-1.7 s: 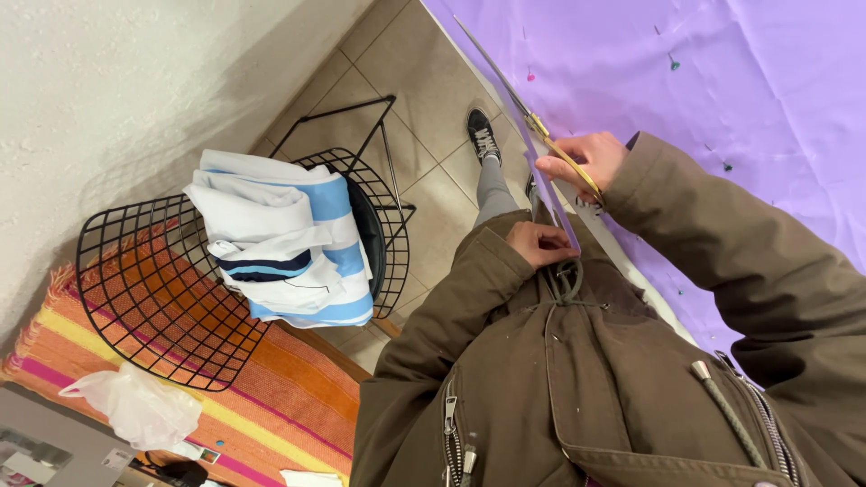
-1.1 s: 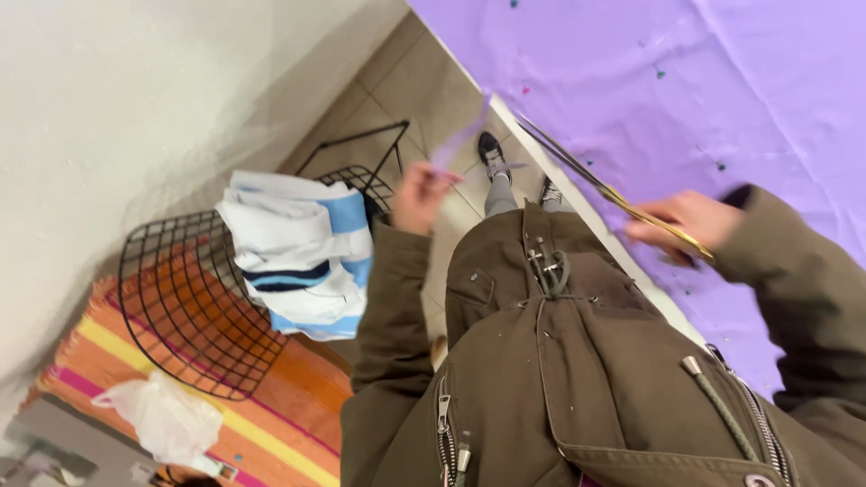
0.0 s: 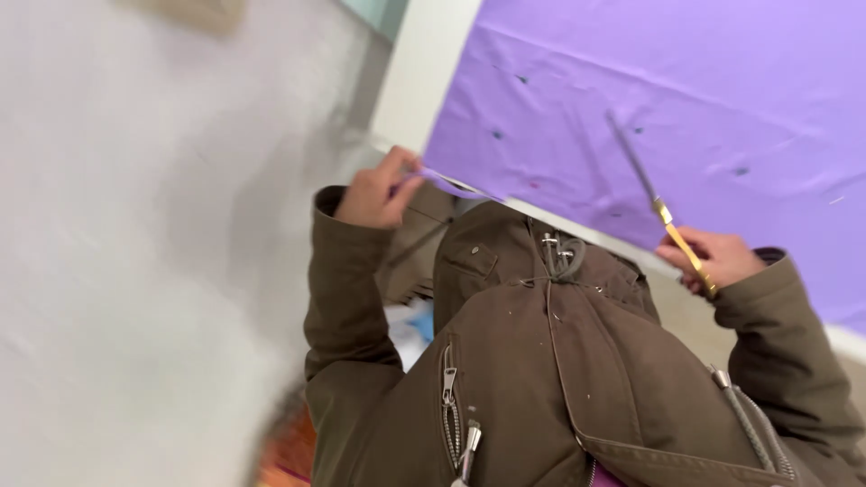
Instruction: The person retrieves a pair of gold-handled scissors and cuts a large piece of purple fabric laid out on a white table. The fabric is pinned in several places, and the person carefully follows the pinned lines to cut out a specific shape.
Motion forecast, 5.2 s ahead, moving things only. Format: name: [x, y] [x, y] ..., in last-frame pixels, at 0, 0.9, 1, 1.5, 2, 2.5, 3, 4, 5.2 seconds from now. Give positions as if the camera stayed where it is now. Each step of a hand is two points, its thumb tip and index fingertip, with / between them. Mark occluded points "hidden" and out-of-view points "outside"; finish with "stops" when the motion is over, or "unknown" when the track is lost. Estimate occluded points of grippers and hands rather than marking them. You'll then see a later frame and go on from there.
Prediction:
gold-handled scissors: [660, 208] [568, 270] [573, 273] [581, 270] [588, 294] [574, 277] [574, 268] [562, 282] [533, 240]
thin purple fabric strip: [440, 181] [454, 101] [405, 113] [336, 215] [436, 86] [415, 83] stops
left hand: [419, 180]/[412, 167] [445, 60]/[470, 60] [396, 51]/[405, 36] [264, 159]/[257, 154] [384, 83]/[397, 97] [471, 118]/[491, 112] [454, 116]/[472, 102] [491, 193]/[507, 182] [506, 189]/[511, 183]
right hand: [657, 254]/[656, 256] [553, 299]/[554, 305] [555, 301]/[561, 307] [564, 297]/[576, 295] [572, 323]/[574, 331] [559, 311]/[565, 315] [557, 301]/[560, 305] [559, 318]/[564, 317] [524, 270]/[533, 270]

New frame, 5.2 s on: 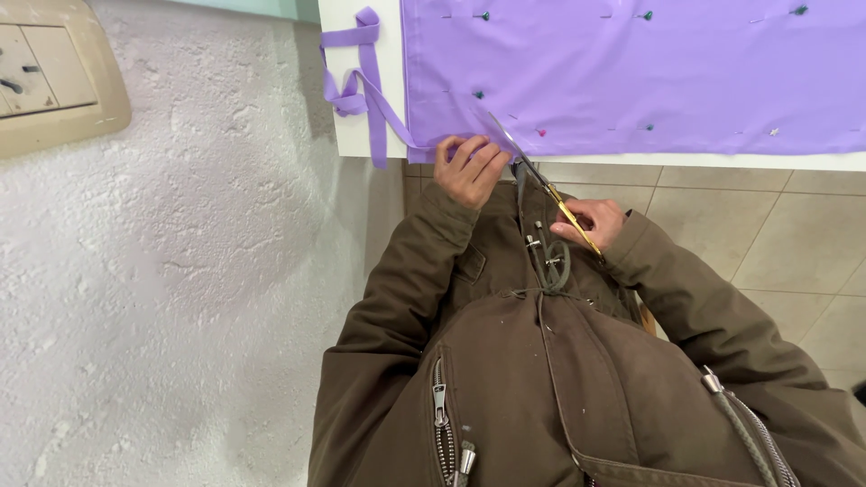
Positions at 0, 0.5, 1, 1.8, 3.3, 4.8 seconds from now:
gold-handled scissors: [552, 192] [552, 189] [552, 178] [555, 167] [545, 138] [514, 120]
left hand: [501, 155]/[505, 148] [500, 158]/[503, 151] [497, 161]/[499, 153] [495, 164]/[495, 156] [491, 164]/[492, 156] [487, 171]/[491, 157]
right hand: [554, 229]/[564, 224] [561, 226]/[567, 222] [564, 217]/[570, 211] [570, 206]/[582, 198] [562, 175]/[584, 174] [540, 151]/[558, 142]

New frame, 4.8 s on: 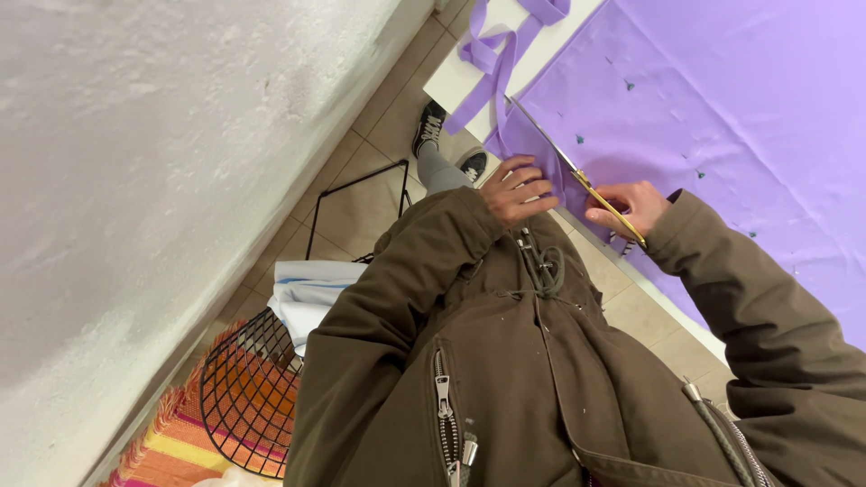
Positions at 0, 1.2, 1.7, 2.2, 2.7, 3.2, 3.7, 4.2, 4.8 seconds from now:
gold-handled scissors: [579, 177] [566, 156] [559, 151] [556, 145] [553, 144] [558, 150] [727, 66] [724, 81] [724, 81]
thin purple fabric strip: [495, 60] [495, 60] [495, 60] [491, 77] [488, 92] [492, 104] [433, 162] [491, 318] [617, 290]
left hand: [538, 202]/[555, 195] [544, 198]/[558, 193] [544, 200]/[560, 195] [544, 193]/[556, 180] [537, 195]/[551, 183] [524, 185]/[530, 174] [458, 218]/[447, 212] [530, 432]/[538, 422] [694, 398]/[757, 348]
right hand: [588, 216]/[595, 216] [571, 197]/[577, 193] [564, 192]/[569, 189] [561, 187]/[561, 180] [557, 183]/[556, 178] [570, 198]/[570, 185] [703, 130]/[751, 86] [526, 343]/[519, 321] [635, 352]/[635, 341]

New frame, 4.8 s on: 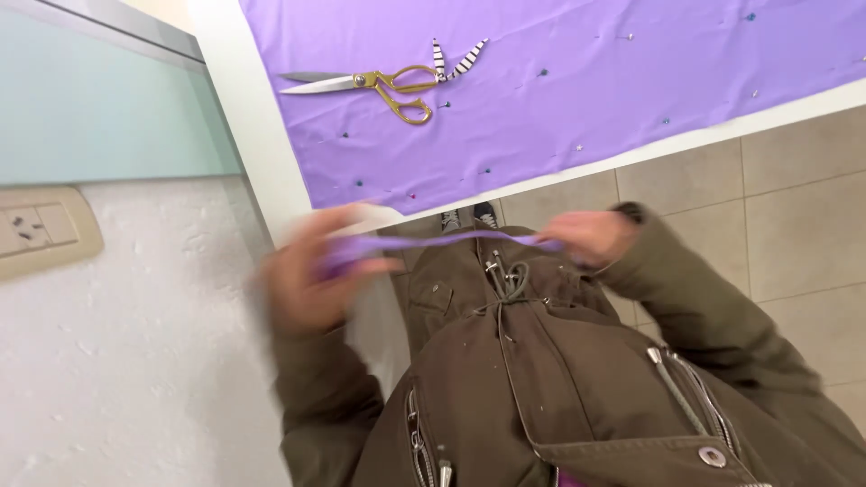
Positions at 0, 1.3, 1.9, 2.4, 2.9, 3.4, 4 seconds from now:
gold-handled scissors: [368, 81] [625, 64] outside outside outside outside outside
thin purple fabric strip: [406, 243] [564, 126] outside outside stops
left hand: [365, 283]/[346, 220] [592, 132]/[608, 108] outside outside outside outside outside
right hand: [558, 249]/[540, 243] [624, 109]/[604, 89] outside outside outside outside outside

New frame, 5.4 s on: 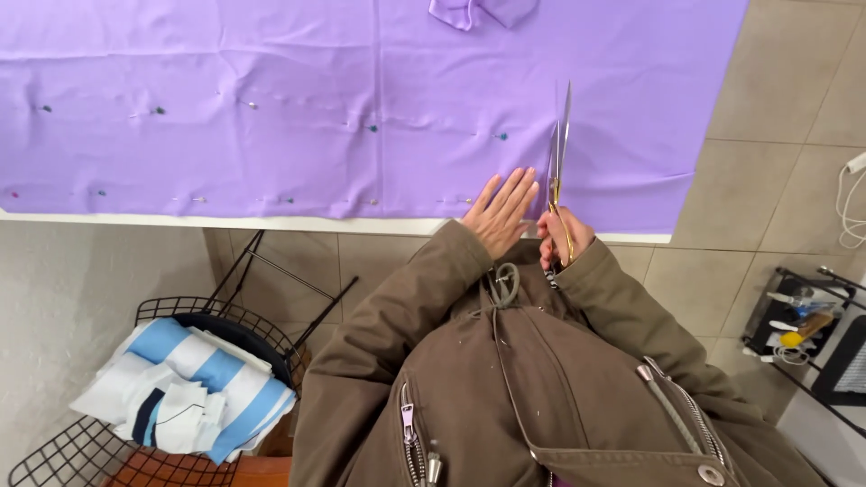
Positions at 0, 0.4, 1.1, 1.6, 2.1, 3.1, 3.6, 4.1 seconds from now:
gold-handled scissors: [555, 187] [554, 175] [555, 169] [591, 165] [624, 119] [634, 113] [635, 110] [622, 111]
left hand: [530, 223]/[533, 178] [529, 223]/[534, 178] [527, 224]/[534, 179] [542, 216]/[539, 170] [572, 197]/[550, 153] stops
right hand: [552, 213]/[541, 223] [544, 201]/[541, 216] [545, 192]/[541, 211] [608, 185]/[597, 206] [660, 143]/[665, 134] [666, 135]/[680, 127] [667, 135]/[680, 124] [653, 134]/[667, 124]

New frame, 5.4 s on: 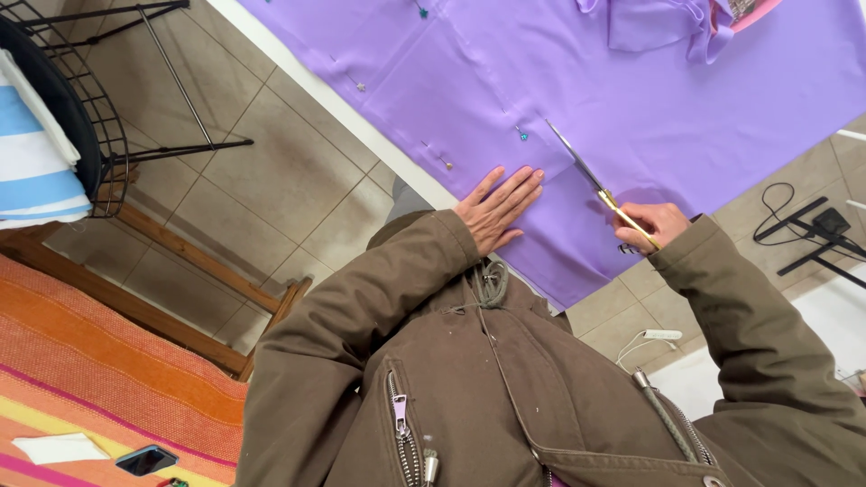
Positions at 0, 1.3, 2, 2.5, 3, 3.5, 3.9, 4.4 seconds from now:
gold-handled scissors: [606, 196] [593, 178] [582, 165] [574, 156] [571, 152] [565, 145] [562, 138] [553, 127]
right hand: [613, 232]/[622, 230] [599, 217]/[611, 214] [589, 206]/[601, 205] [583, 200]/[593, 198] [576, 195]/[588, 195] [568, 186]/[584, 188] [564, 180]/[584, 183] [557, 168]/[575, 170]

